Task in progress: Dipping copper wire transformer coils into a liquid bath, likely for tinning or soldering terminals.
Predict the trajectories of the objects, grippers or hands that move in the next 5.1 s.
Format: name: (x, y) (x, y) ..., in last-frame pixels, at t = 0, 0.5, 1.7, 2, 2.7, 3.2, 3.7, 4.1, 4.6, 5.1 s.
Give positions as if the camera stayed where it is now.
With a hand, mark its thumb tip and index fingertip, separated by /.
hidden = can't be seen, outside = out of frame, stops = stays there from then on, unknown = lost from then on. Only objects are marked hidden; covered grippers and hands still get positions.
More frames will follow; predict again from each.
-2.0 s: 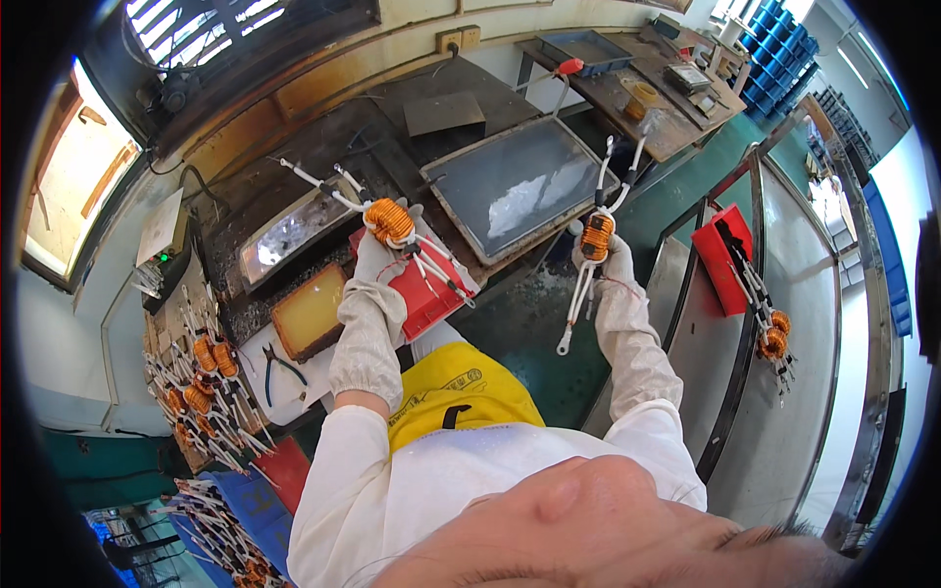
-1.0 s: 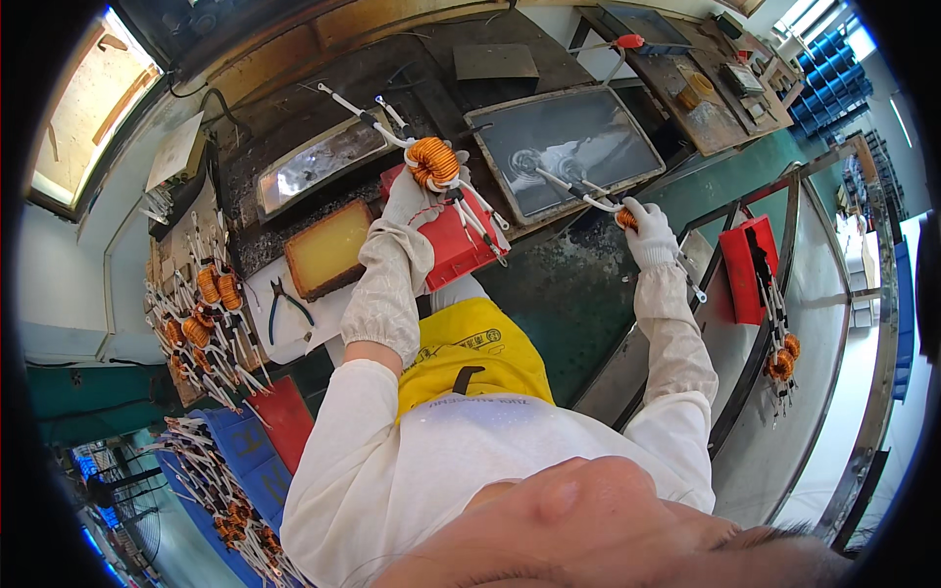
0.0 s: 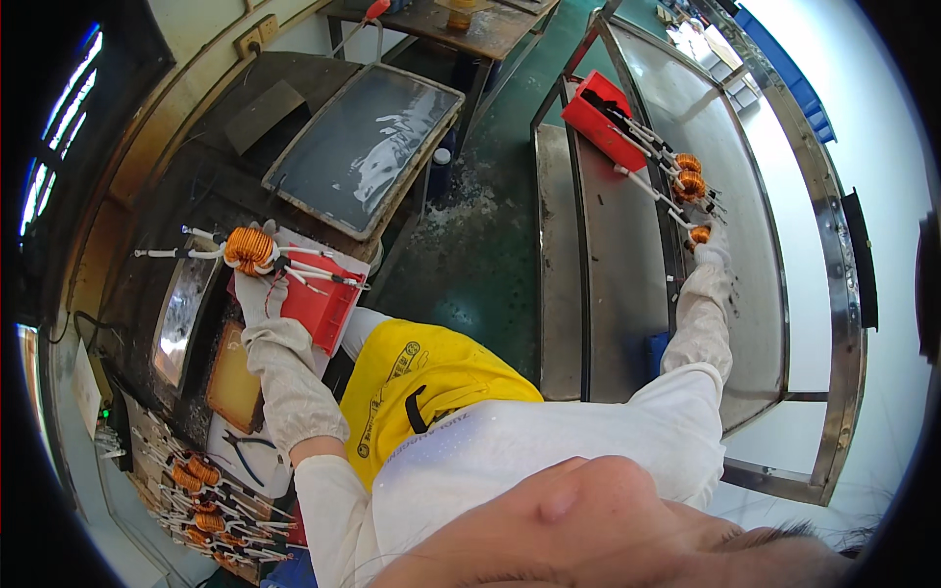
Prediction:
copper toroidal coil with white leads: (700, 235) (696, 221) (692, 202) stops
copper toroidal coil with white leads: (250, 250) (247, 256) (250, 251) (255, 254) (287, 226) (413, 190) (431, 212) (435, 211) (449, 228) (463, 219)
left hand: (239, 245)/(254, 223) (234, 252)/(250, 231) (235, 251)/(252, 231) (249, 260)/(260, 245) (238, 248)/(272, 221) stops
right hand: (697, 237)/(706, 222) (688, 224)/(717, 213) (737, 213)/(723, 211) (656, 138)/(656, 132) (287, 228)/(281, 201) (419, 183)/(404, 191) (433, 203)/(410, 212) (437, 201)/(415, 209) (446, 209)/(424, 208) (468, 220)/(456, 194)

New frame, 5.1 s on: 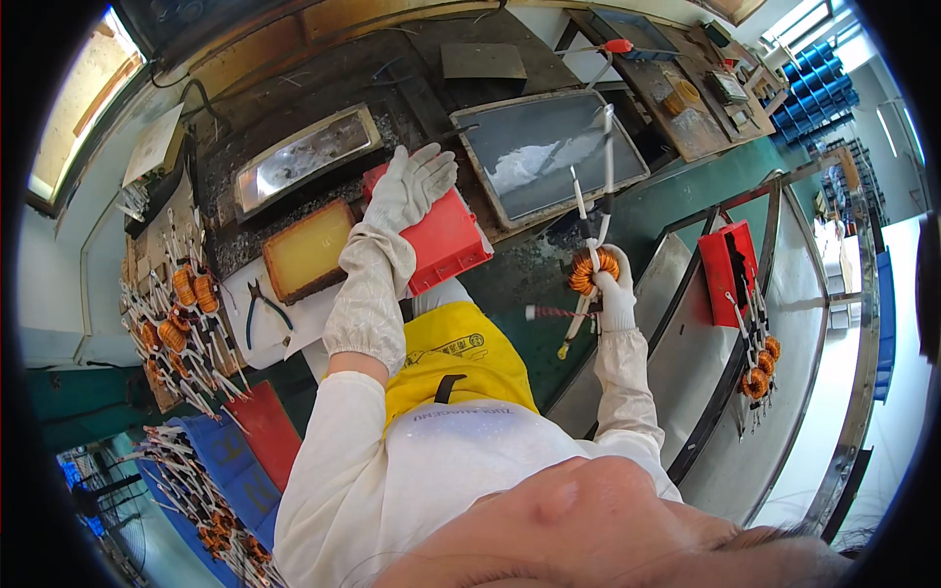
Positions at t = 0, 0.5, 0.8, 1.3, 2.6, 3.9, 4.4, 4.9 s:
copper toroidal coil with white leads: (594, 272) (580, 291) (579, 296) (586, 308) (581, 284) (407, 121) (410, 125) (428, 120)
left hand: (399, 146)/(437, 148) (399, 146)/(437, 148) (399, 146)/(437, 148) (398, 146)/(436, 148) (406, 147)/(444, 154) (476, 175)/(469, 212) stops
right hand: (598, 276)/(602, 248) (579, 294)/(589, 273) (581, 300)/(591, 278) (589, 311)/(597, 289) (596, 287)/(587, 260) (412, 118)/(392, 106) (412, 123)/(397, 110) (431, 118)/(417, 103)

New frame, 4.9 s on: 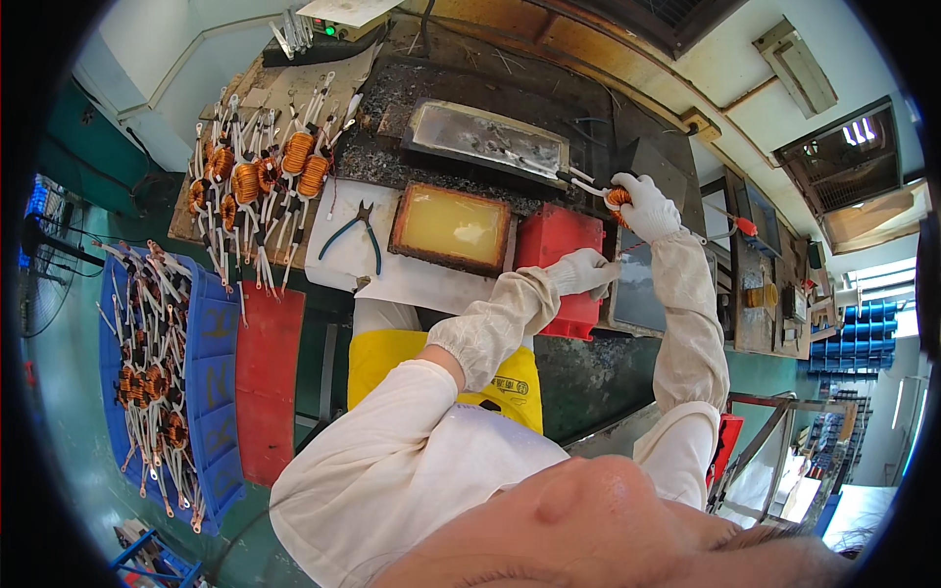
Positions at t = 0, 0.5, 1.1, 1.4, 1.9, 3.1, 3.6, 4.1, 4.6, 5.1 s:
copper toroidal coil with white leads: (617, 203) (642, 228) (684, 356) (680, 388) (660, 378) (631, 362) (695, 468) (639, 576) (642, 574) (664, 558)
left hand: (619, 268)/(599, 291) (616, 263)/(595, 287) (607, 255)/(586, 281) (605, 251)/(584, 279) (601, 249)/(582, 276) (607, 253)/(587, 281) (599, 242)/(579, 270) stops
right hand: (623, 204)/(619, 183) (650, 230)/(648, 206) (686, 364)/(698, 336) (690, 383)/(695, 365) (665, 377)/(665, 361) (639, 367)/(631, 355) (689, 476)/(710, 468) (637, 571)/(651, 572) (635, 573)/(652, 581) (666, 543)/(670, 570)

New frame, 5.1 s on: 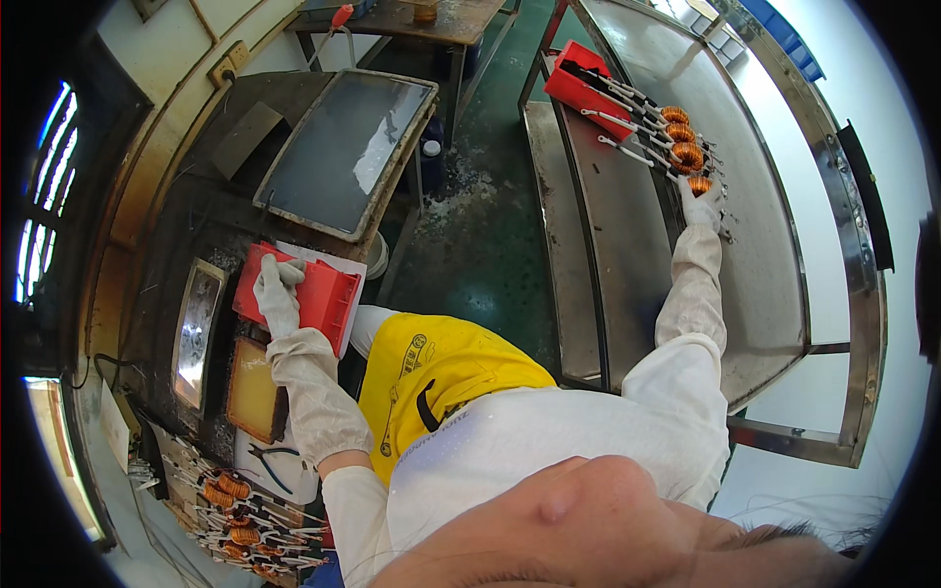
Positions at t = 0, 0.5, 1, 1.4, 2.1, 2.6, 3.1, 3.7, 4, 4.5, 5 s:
copper toroidal coil with white leads: (698, 185) (693, 176) (690, 174) (695, 170) (683, 127) (667, 102) (668, 117) stops
left hand: (265, 256)/(290, 281) (263, 259)/(287, 283) (261, 261)/(285, 285) (262, 259)/(286, 284) (259, 263)/(284, 287) (259, 265)/(284, 290) (279, 251)/(303, 258) (269, 375)/(283, 373) (281, 444)/(289, 435) (282, 499)/(281, 492) (247, 516)/(250, 534)
right hand: (680, 178)/(719, 179) (701, 175)/(721, 179) (729, 172)/(721, 171) (678, 163)/(708, 179) (666, 128)/(703, 137) (659, 108)/(689, 116) (654, 137)/(663, 136) (546, 202)/(554, 190) (385, 232)/(378, 228) (298, 289)/(289, 292) (303, 292)/(295, 294)

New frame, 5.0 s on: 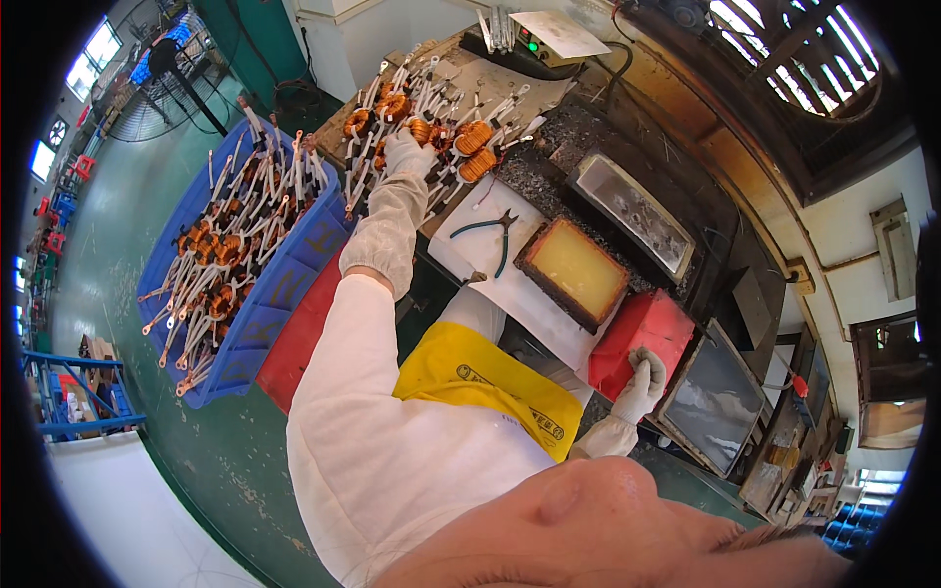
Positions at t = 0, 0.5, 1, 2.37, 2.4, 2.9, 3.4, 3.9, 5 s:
copper toroidal coil with white leads: (416, 132) (410, 124) (482, 196) (671, 368) stops
left hand: (430, 145)/(406, 131) (423, 134)/(399, 122) (476, 205)/(476, 173) (608, 350)/(635, 326) (607, 350)/(634, 326) (587, 334)/(591, 326) (547, 285)/(567, 285) (523, 222)/(522, 205) (486, 133)/(459, 114)
right hand: (646, 363)/(646, 353) (641, 361)/(642, 352) (641, 356)/(642, 345) (664, 337)/(662, 346) (664, 337)/(662, 345) (667, 339)/(666, 342) (667, 341)/(667, 344) stops

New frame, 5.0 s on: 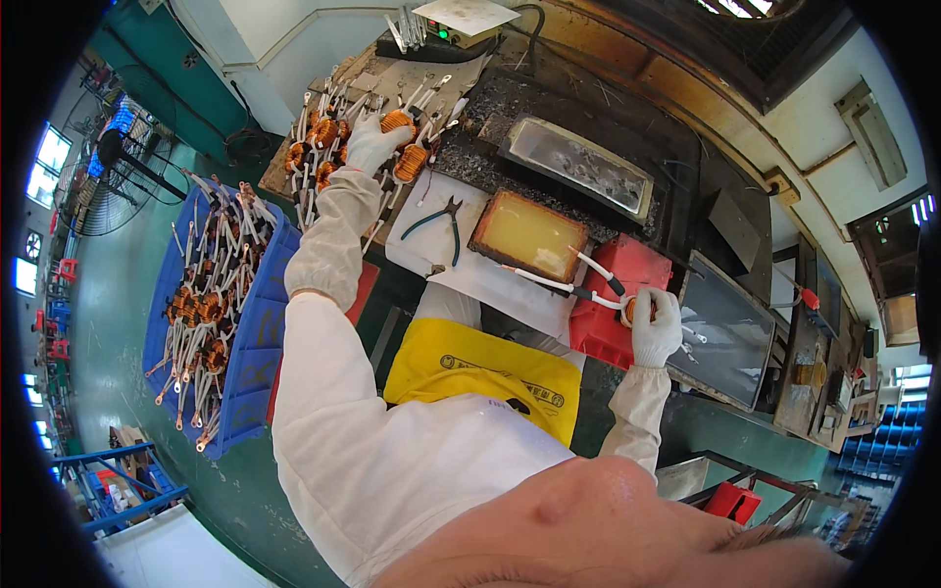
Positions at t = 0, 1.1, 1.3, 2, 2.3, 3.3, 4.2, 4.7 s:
copper toroidal coil with white leads: (396, 123) (663, 267) (659, 284) (656, 284) (651, 281) (643, 278) (644, 276) hidden
left hand: (406, 132)/(380, 122) (654, 287)/(650, 252) (665, 298)/(650, 274) (646, 286)/(666, 265) (623, 279)/(659, 264) (600, 348)/(617, 337) (556, 211)/(564, 203) (669, 304)/(682, 254)
right hand: (643, 292)/(645, 293) (644, 324)/(675, 306) (633, 322)/(666, 305) (654, 330)/(681, 316) (629, 318)/(661, 296) (635, 314)/(663, 264) stops

